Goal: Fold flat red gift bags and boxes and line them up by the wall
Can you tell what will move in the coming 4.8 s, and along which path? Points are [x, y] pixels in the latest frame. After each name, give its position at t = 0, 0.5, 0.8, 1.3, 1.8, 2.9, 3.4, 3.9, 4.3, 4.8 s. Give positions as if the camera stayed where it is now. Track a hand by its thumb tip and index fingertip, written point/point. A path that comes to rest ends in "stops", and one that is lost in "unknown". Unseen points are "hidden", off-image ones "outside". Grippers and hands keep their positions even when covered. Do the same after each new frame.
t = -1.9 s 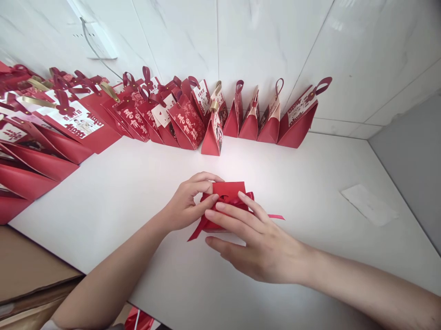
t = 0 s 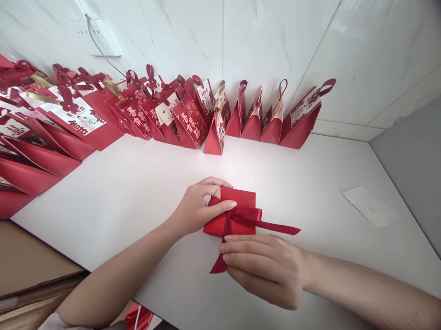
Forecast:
red gift box with ribbon bow: [231, 213] [231, 214] [230, 214] [229, 214] [234, 215] [234, 192] [236, 194] [236, 201] stops
left hand: [235, 205]/[212, 209] [233, 230]/[222, 205] [230, 231]/[230, 185] [231, 229]/[233, 185] [232, 222]/[239, 178] [218, 184]/[217, 204] [216, 196]/[210, 211] [210, 207]/[210, 223] [209, 176]/[201, 207] [213, 232]/[218, 245]
right hand: [236, 267]/[224, 269] [253, 202]/[259, 205] [249, 215]/[257, 219] [253, 199]/[255, 224] [249, 204]/[257, 216] [249, 194]/[250, 201] [252, 184]/[257, 198] [252, 187]/[256, 204] [252, 185]/[258, 206] [251, 184]/[261, 196]

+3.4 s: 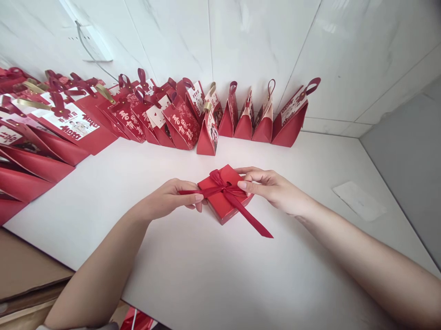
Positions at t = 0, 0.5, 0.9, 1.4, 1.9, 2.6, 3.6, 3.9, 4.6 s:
red gift box with ribbon bow: [225, 193] [225, 200] [224, 200] [223, 202] [225, 199] [223, 199] [222, 200] [223, 201] [225, 203]
left hand: [205, 196]/[201, 211] [199, 208]/[201, 223] [198, 177]/[191, 208] [202, 232]/[208, 245] [224, 236]/[229, 246] [196, 192]/[201, 184] [214, 209]/[204, 203] [213, 210]/[207, 213] [214, 210]/[216, 218]
right hand: [239, 183]/[245, 197] [238, 186]/[243, 202] [238, 184]/[246, 204] [238, 183]/[250, 194] [237, 191]/[230, 186] [224, 246]/[205, 238] [222, 238]/[229, 244] [221, 231]/[217, 227] [227, 228]/[219, 231]

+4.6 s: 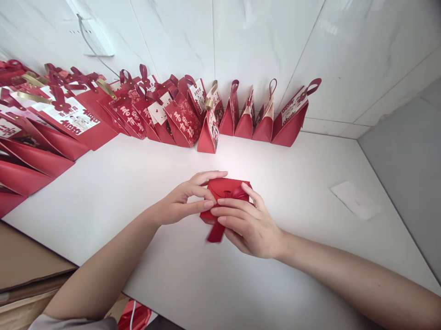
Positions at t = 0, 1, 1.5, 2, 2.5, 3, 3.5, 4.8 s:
red gift box with ribbon bow: [225, 199] [213, 200] [215, 201] [217, 202] [216, 189] [230, 181] [220, 170] [214, 163]
left hand: [214, 206]/[216, 214] [216, 193]/[203, 197] [218, 205]/[209, 197] [218, 200]/[204, 196] [207, 212]/[206, 157] [213, 197]/[215, 161] [220, 190]/[212, 157] [204, 169]/[208, 159]
right hand: [227, 223]/[218, 226] [221, 256]/[213, 243] [238, 190]/[249, 209] [237, 205]/[247, 213] [232, 218]/[234, 162] [237, 188]/[241, 158] [241, 184]/[240, 156] [238, 193]/[237, 162]

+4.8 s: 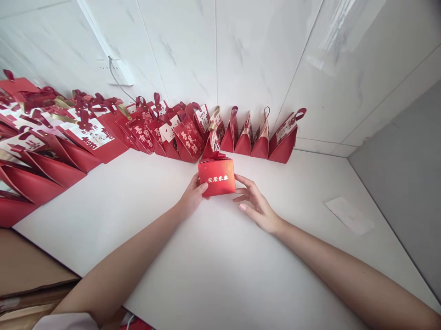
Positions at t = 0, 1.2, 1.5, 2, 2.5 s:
red gift box with ribbon bow: [217, 177] [216, 172] [209, 174] [211, 179] [214, 195]
left hand: [208, 183]/[212, 174] [200, 175]/[209, 172] [195, 174]/[213, 174] [194, 171]/[224, 192] [195, 198]/[207, 182]
right hand: [238, 205]/[237, 177] [236, 205]/[238, 174] [233, 214]/[229, 186] [235, 210]/[234, 181] [244, 193]/[241, 191]

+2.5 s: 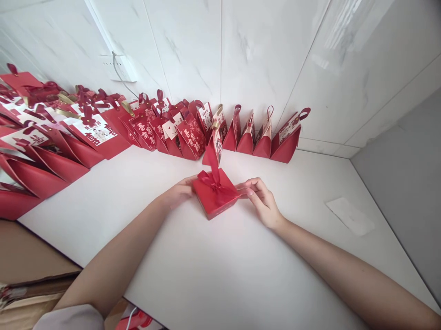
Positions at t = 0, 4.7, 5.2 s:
right hand: [247, 191]/[243, 189] [238, 211]/[238, 213] [236, 211]/[236, 214]

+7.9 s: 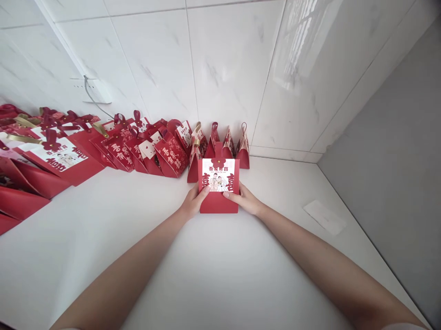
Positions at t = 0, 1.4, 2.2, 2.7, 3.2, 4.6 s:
red gift bag with white illustrated card: [219, 183] [220, 184] [220, 184] [220, 184] [220, 184] [215, 192]

